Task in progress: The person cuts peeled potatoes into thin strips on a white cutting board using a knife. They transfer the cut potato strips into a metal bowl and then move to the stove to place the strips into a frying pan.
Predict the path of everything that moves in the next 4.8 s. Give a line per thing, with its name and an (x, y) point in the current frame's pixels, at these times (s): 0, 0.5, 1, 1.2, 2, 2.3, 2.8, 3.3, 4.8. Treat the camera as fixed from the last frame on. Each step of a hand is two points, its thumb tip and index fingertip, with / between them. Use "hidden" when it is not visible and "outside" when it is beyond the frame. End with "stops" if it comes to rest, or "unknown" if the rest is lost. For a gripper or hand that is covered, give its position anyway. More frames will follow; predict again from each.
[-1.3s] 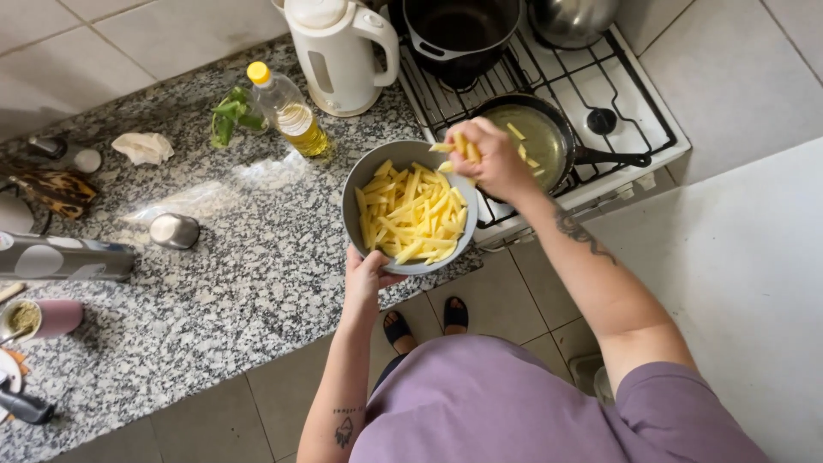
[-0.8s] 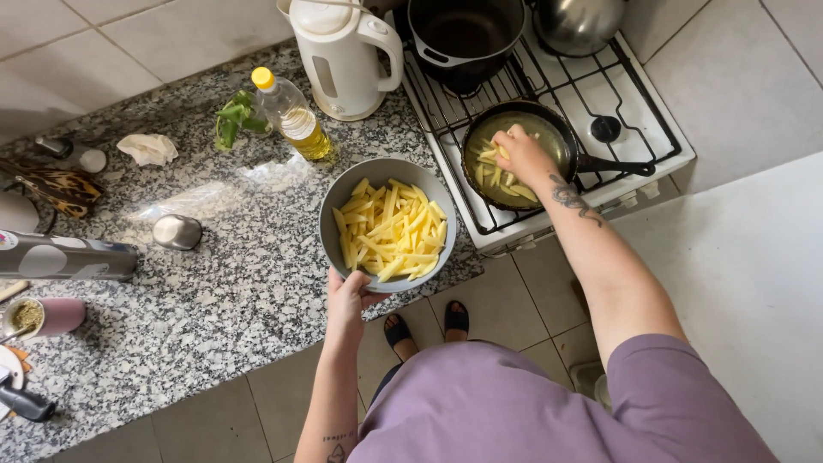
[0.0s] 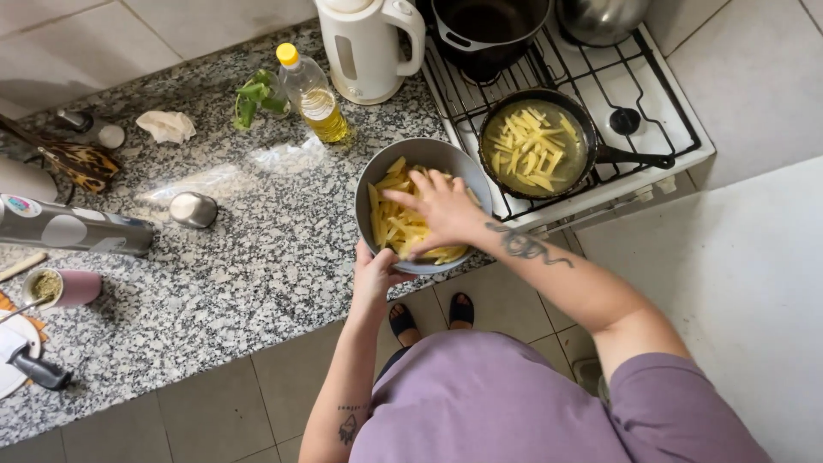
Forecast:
handful of potato strips: hidden hidden hidden hidden (414, 202) (451, 147) (548, 93) (525, 148) hidden
left hand: (395, 255)/(379, 230) (393, 262)/(374, 237) (393, 268)/(376, 240) (391, 270)/(376, 243) (401, 263)/(390, 239) (405, 255)/(392, 230) (405, 248)/(394, 225) (393, 255)/(381, 232) (402, 256)/(390, 233)
right hand: (409, 261)/(387, 193) (421, 258)/(386, 196) (423, 229)/(423, 217) (428, 233)/(422, 218) (431, 212)/(415, 194) (449, 165)/(449, 150) (538, 102)/(544, 94) (519, 163)/(518, 144) (408, 226)/(407, 210)

